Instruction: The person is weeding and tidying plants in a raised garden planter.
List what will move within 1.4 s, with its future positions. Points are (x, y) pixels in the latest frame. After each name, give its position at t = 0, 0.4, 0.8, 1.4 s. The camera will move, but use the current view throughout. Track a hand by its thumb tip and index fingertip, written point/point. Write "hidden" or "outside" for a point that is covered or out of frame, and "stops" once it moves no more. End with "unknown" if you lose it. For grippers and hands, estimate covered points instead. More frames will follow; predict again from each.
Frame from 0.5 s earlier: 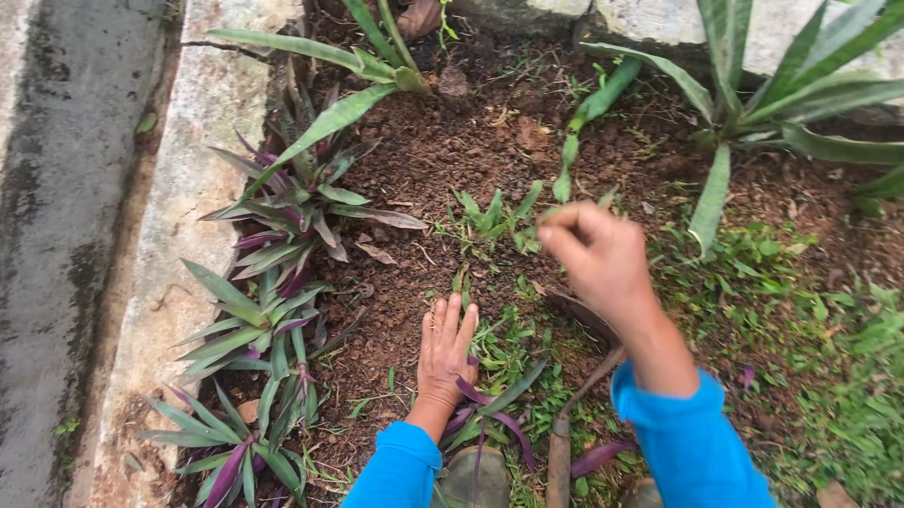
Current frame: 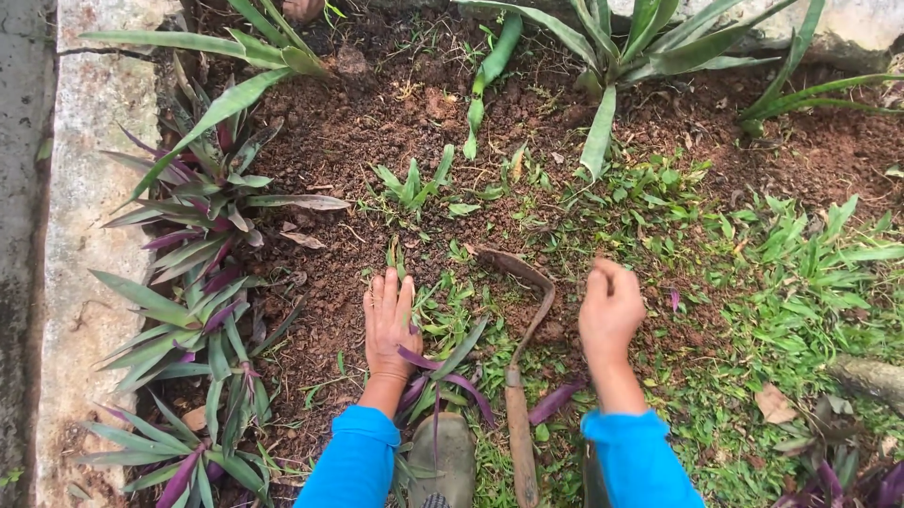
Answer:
right hand: (587, 273)/(589, 262) (561, 273)/(560, 268) (540, 248)/(519, 220) (612, 193)/(606, 181)

